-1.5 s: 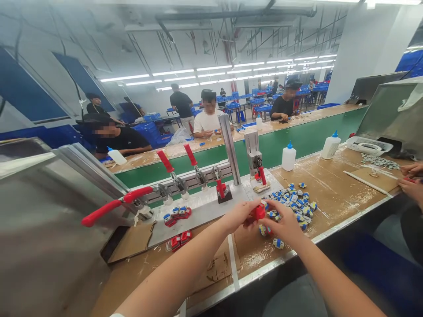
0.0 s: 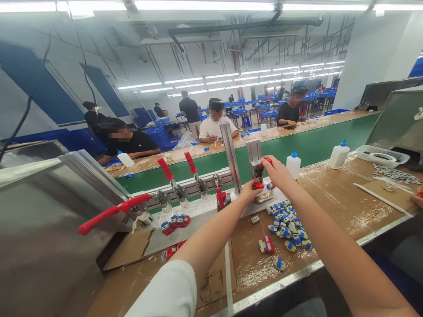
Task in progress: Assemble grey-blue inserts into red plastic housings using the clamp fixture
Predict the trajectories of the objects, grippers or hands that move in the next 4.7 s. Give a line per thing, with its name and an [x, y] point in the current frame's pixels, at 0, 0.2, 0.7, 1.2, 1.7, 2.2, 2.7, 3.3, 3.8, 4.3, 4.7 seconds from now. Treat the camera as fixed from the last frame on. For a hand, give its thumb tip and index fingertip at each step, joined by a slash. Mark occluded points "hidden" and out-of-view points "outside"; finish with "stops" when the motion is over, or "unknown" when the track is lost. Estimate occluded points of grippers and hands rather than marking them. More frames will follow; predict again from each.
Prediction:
red housing with insert: [259, 187] [259, 187] [259, 187] [259, 187] [285, 178] [307, 193] [286, 246] [190, 219] [191, 222] stops
red housing with insert: [267, 245] [267, 245] [267, 245] [267, 245] [267, 245] [267, 245] [253, 239] [155, 236] stops
red plastic housing: [171, 253] [171, 253] [171, 253] [171, 253] [171, 253] [171, 253] [171, 253] [171, 253] [185, 250] [198, 248] [206, 247]
red plastic housing: [181, 246] [181, 246] [181, 246] [181, 246] [181, 246] [181, 246] [181, 246] [181, 246] [193, 245] [206, 245] [209, 245]
red-handled toggle clamp lever: [264, 164] [265, 164] [269, 178] [268, 183] [265, 187] stops
left hand: [263, 190]/[261, 183] [264, 189]/[262, 182] [266, 191]/[262, 183] [264, 191]/[262, 183] [249, 204]/[251, 193] [239, 268]/[248, 254] [246, 241]/[252, 230] [153, 247]/[154, 237] [184, 263]/[188, 245] [209, 255]/[205, 243] [210, 258]/[208, 240]
right hand: [263, 160]/[261, 162] [264, 162]/[260, 163] [269, 184]/[265, 173] [265, 191]/[265, 189] [282, 180]/[279, 176] [294, 195]/[299, 186] [277, 258]/[283, 228] [181, 226]/[185, 221] [262, 258]/[255, 241] [231, 245]/[235, 246] [203, 278]/[215, 281]

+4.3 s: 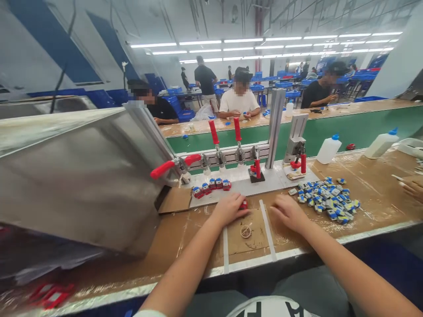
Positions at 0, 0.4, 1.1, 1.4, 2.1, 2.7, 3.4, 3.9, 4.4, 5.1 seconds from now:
red plastic housing: [234, 208] [241, 207] [242, 209] [242, 208] [243, 209] hidden hidden hidden hidden [239, 213]
thin glue applicator stick: [248, 228] [249, 228] [253, 229] [252, 202] [251, 203] [249, 230] [251, 202] [252, 207] [252, 205] [246, 213]
left hand: [249, 213]/[243, 203] [249, 216]/[245, 202] [248, 216]/[245, 204] [248, 215]/[244, 205] [247, 214]/[242, 205] [246, 214]/[242, 205] [247, 214]/[243, 205] [247, 215]/[242, 205] [249, 212]/[244, 204] [239, 219]/[237, 210]
right hand: [271, 208]/[273, 210] [247, 228]/[257, 232] [250, 224]/[261, 226] [254, 199]/[260, 208] [253, 201]/[260, 209] [250, 227]/[258, 227] [253, 198]/[258, 208] [253, 202]/[260, 210] [254, 203]/[262, 210] [248, 208]/[257, 215]

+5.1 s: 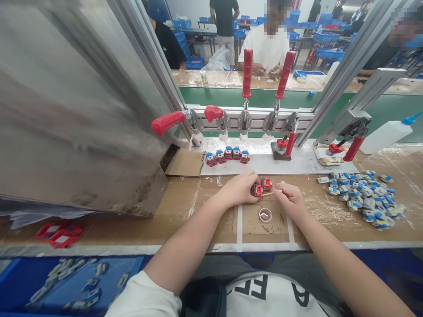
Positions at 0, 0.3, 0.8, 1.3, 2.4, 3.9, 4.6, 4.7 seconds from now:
red plastic housing: [257, 190] [258, 190] [258, 191] [259, 191] [257, 189] [256, 183] [254, 178] [257, 178]
thin glue applicator stick: [268, 194] [269, 184] [270, 190] [267, 189] [266, 213] stops
grey-blue insert: [323, 180] [323, 180] [323, 180] [323, 180] [323, 180] [323, 180] [304, 181] [296, 180]
left hand: [257, 198]/[257, 187] [257, 198]/[258, 188] [258, 198]/[257, 189] [258, 196]/[258, 188] [258, 198]/[259, 187] [258, 192]/[260, 181] [265, 187]/[264, 171] [265, 187]/[265, 171]
right hand: [274, 190]/[284, 201] [271, 184]/[278, 195] [271, 191]/[283, 200] [270, 189]/[279, 199] [268, 211]/[283, 217] [266, 216]/[282, 220] [306, 185]/[302, 180] [301, 184]/[296, 181]

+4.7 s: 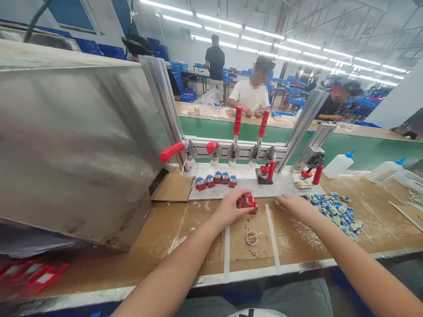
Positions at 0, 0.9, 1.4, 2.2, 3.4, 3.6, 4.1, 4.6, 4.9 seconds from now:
red plastic housing: [245, 202] [245, 207] [226, 209] stops
red plastic housing: [253, 209] [253, 209] [253, 209] [261, 211] [260, 213] [260, 212] [263, 209] [270, 203] [274, 199]
grey-blue insert: [279, 202] [248, 204] [227, 204] stops
grey-blue insert: hidden hidden [310, 202] [269, 210] [262, 207] [262, 208] [261, 205] hidden hidden
red plastic housing: [264, 170] [264, 170] [264, 170] [264, 170] [264, 170] [264, 170] [264, 170] [255, 181] [255, 174]
red-handled toggle clamp lever: [271, 172] [271, 172] [271, 172] [271, 172] [271, 172] [270, 171] [283, 169] [290, 172] [290, 172]
left hand: [252, 209]/[252, 194] [248, 211]/[245, 202] [229, 216]/[224, 203] [261, 219]/[261, 205] [260, 220]/[266, 197] [261, 220]/[266, 209] [266, 217]/[269, 197] [265, 191]/[263, 182] [267, 179]/[260, 172]
right hand: [283, 206]/[279, 203] [244, 205]/[252, 203] [310, 205]/[310, 203] [270, 214]/[265, 209] [284, 184]/[280, 175] [276, 177]/[271, 163] [285, 184]/[285, 165] unknown

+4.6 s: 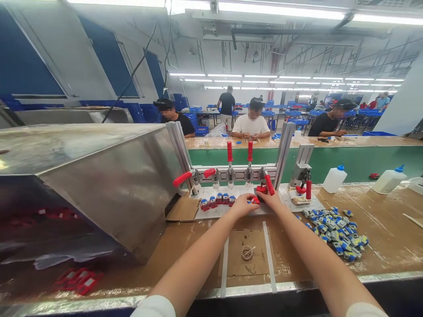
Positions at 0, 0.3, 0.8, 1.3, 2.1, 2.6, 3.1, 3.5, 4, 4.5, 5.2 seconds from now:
red plastic housing: [266, 219] [270, 216] hidden hidden hidden [275, 219] stops
red plastic housing: [254, 200] [255, 193] [249, 195] [246, 205] [248, 209] [258, 216] [260, 220] [261, 216] [261, 218] [263, 212] [254, 191]
grey-blue insert: hidden hidden [266, 224] [266, 221] [258, 218] [257, 226] [260, 230] [263, 224] [265, 228] [269, 216] hidden
left hand: [259, 207]/[258, 199] [262, 196]/[256, 190] [258, 197]/[250, 191] [251, 198]/[250, 198] [250, 202]/[251, 204] [257, 211]/[257, 216] [258, 216]/[257, 217] [260, 211]/[264, 212] [260, 218]/[263, 212] [266, 215]/[267, 208] [259, 193]/[256, 190]

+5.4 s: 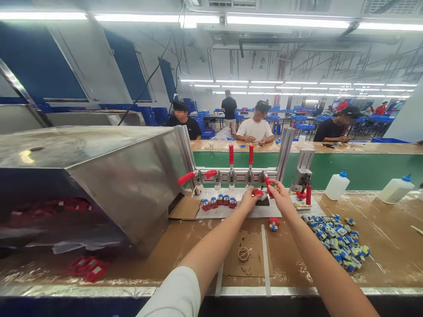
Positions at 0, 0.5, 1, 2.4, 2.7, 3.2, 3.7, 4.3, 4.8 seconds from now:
red plastic housing: [224, 226] [224, 226] hidden hidden hidden [225, 227] [231, 225] [283, 213] [285, 201]
red plastic housing: [274, 224] [274, 224] [274, 224] [274, 224] [274, 224] [274, 224] [274, 227] [281, 231] [281, 231]
grey-blue insert: [224, 223] [224, 223] hidden hidden hidden [224, 224] [231, 221] [279, 209] [282, 200]
grey-blue insert: [274, 227] [274, 227] [274, 227] [274, 227] [274, 227] [274, 227] [275, 231] [280, 234] [280, 234]
left hand: [260, 196]/[259, 191] [262, 192]/[262, 188] [263, 193]/[263, 188] [263, 193]/[263, 187] [262, 196]/[263, 187] [228, 232]/[229, 217] [236, 230]/[236, 217] [285, 221]/[286, 206] [288, 208]/[290, 199]
right hand: [269, 186]/[268, 182] [269, 183]/[265, 178] [266, 195]/[265, 186] [262, 192]/[260, 195] [263, 196]/[262, 196] [271, 199]/[271, 200] [275, 235]/[275, 225] [318, 197]/[314, 190] [323, 190]/[318, 190]

